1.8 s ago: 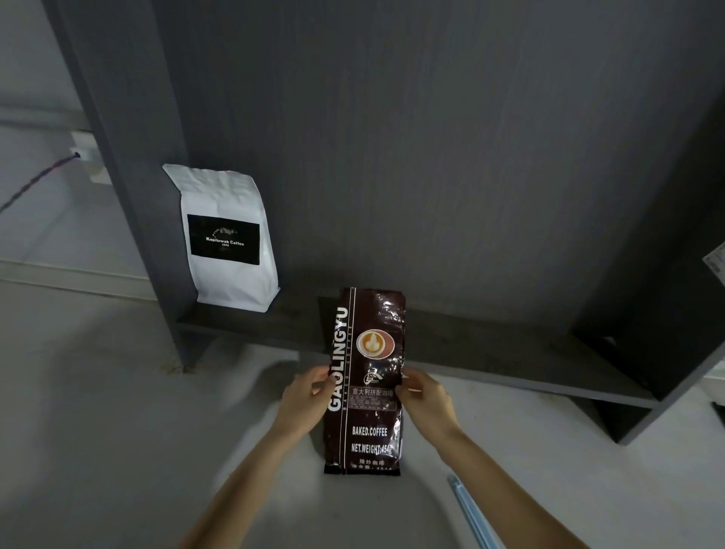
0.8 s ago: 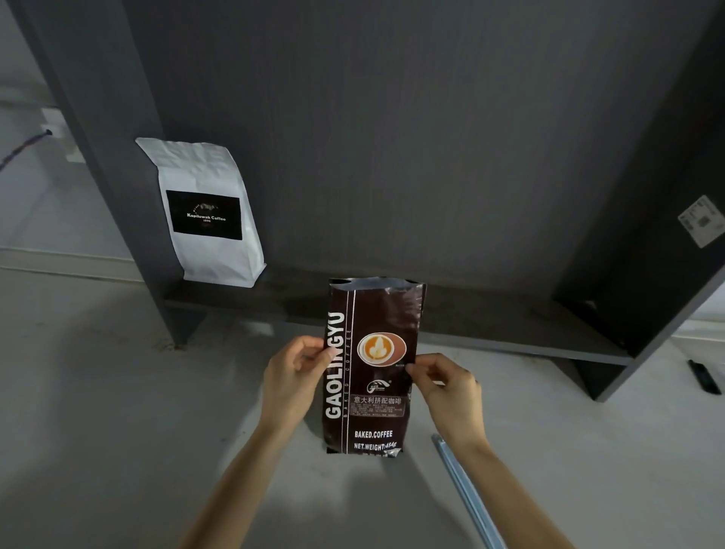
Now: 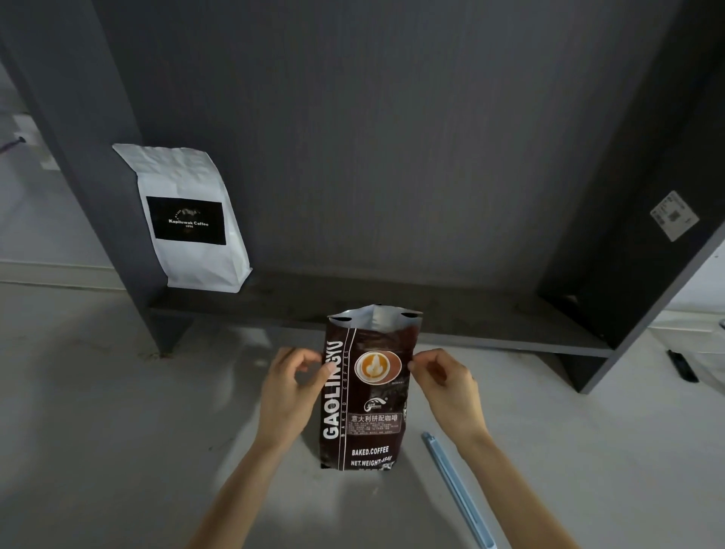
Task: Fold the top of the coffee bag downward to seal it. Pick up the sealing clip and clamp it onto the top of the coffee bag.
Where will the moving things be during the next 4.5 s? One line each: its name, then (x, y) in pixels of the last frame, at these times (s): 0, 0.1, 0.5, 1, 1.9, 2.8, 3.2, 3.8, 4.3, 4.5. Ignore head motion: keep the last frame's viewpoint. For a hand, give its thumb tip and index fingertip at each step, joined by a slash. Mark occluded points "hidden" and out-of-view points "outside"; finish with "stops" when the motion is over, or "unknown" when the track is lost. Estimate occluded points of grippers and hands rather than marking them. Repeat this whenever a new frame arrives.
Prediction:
dark brown coffee bag: (367, 401) (365, 402) (366, 415) (366, 419) (368, 417) (366, 421) (368, 422) (365, 415) stops
light blue sealing clip: (458, 488) (458, 488) (458, 488) (458, 488) (458, 488) (458, 488) (458, 488) (451, 469) (446, 443) (444, 420)
left hand: (331, 363)/(324, 364) (331, 363)/(327, 362) (328, 362)/(343, 351) (315, 371)/(342, 375) (340, 390)/(349, 375) (337, 398)/(345, 385) (345, 403)/(353, 397) (337, 390)/(344, 384) (338, 390)/(344, 379) (337, 383)/(338, 360)
right hand: (411, 363)/(409, 365) (409, 364)/(408, 365) (412, 360)/(406, 361) (418, 366)/(401, 362) (397, 386)/(399, 383) (400, 389)/(398, 370) (404, 395)/(402, 388) (439, 465)/(452, 452) (437, 445)/(438, 430) (436, 422)/(435, 409)

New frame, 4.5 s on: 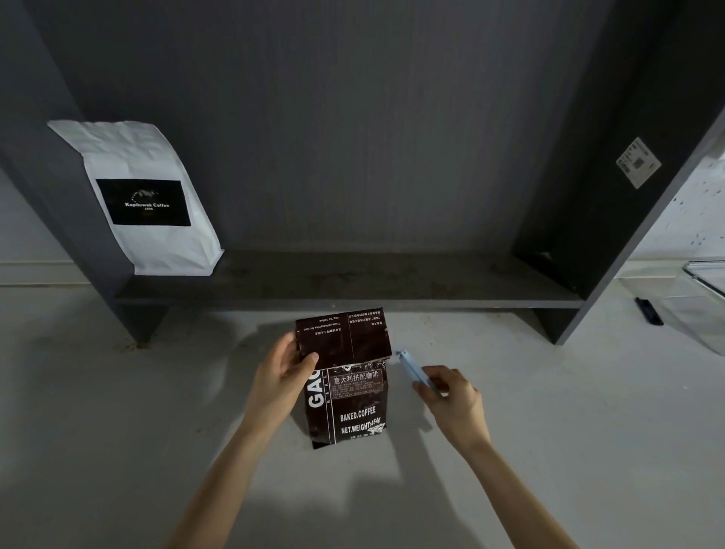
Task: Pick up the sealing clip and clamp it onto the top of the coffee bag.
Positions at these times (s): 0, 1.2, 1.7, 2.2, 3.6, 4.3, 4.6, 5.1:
dark brown coffee bag: (347, 378) (342, 354) (338, 352) (338, 352) (338, 352) (339, 350) (340, 356) (338, 368)
light blue sealing clip: (423, 379) (384, 316) (362, 320) (362, 332) (360, 286) (385, 290) (398, 293) (349, 325)
left hand: (317, 355)/(317, 332) (317, 303)/(304, 289) (340, 312)/(337, 289) (335, 308)/(341, 310) (278, 265)/(292, 262) (315, 309)/(307, 307) (317, 326)/(317, 321) (320, 339)/(319, 330)
right hand: (417, 383)/(416, 371) (385, 324)/(380, 319) (368, 325)/(361, 317) (359, 340)/(360, 327) (404, 314)/(398, 314) (425, 317)/(416, 318) (435, 319)/(428, 319) (399, 326)/(396, 322)

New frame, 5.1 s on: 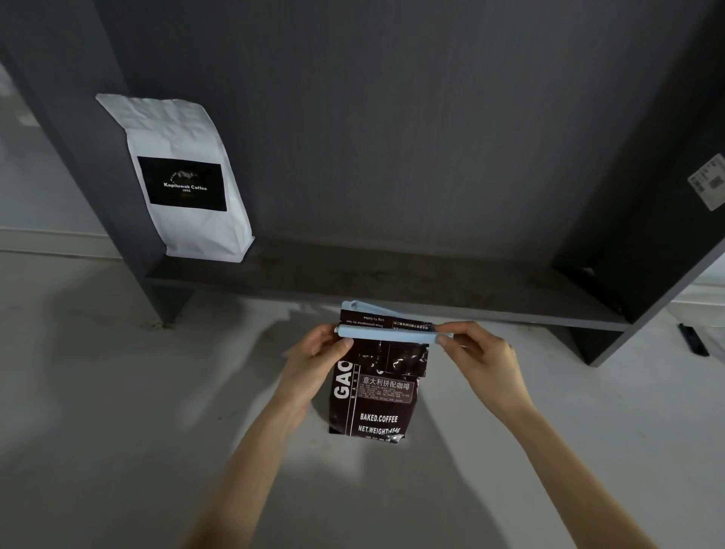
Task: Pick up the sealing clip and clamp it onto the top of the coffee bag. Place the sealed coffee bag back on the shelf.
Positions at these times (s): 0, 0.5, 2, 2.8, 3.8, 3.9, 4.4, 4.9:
dark brown coffee bag: (377, 378) (374, 382) (372, 386) (374, 376) (317, 219) (299, 186) (275, 200) (275, 199)
light blue sealing clip: (389, 332) (382, 333) (374, 339) (370, 322) (321, 171) (302, 139) (282, 159) (282, 158)
left hand: (352, 341)/(351, 331) (353, 344)/(350, 329) (341, 333)/(339, 334) (356, 386)/(346, 350) (293, 246)/(294, 237) (281, 221)/(279, 215) (262, 224)/(259, 224) (267, 222)/(251, 206)
right hand: (437, 337)/(437, 332) (427, 336)/(429, 328) (424, 343)/(426, 336) (404, 396)/(406, 363) (354, 258)/(357, 234) (340, 233)/(345, 206) (302, 257)/(314, 210) (321, 259)/(336, 218)

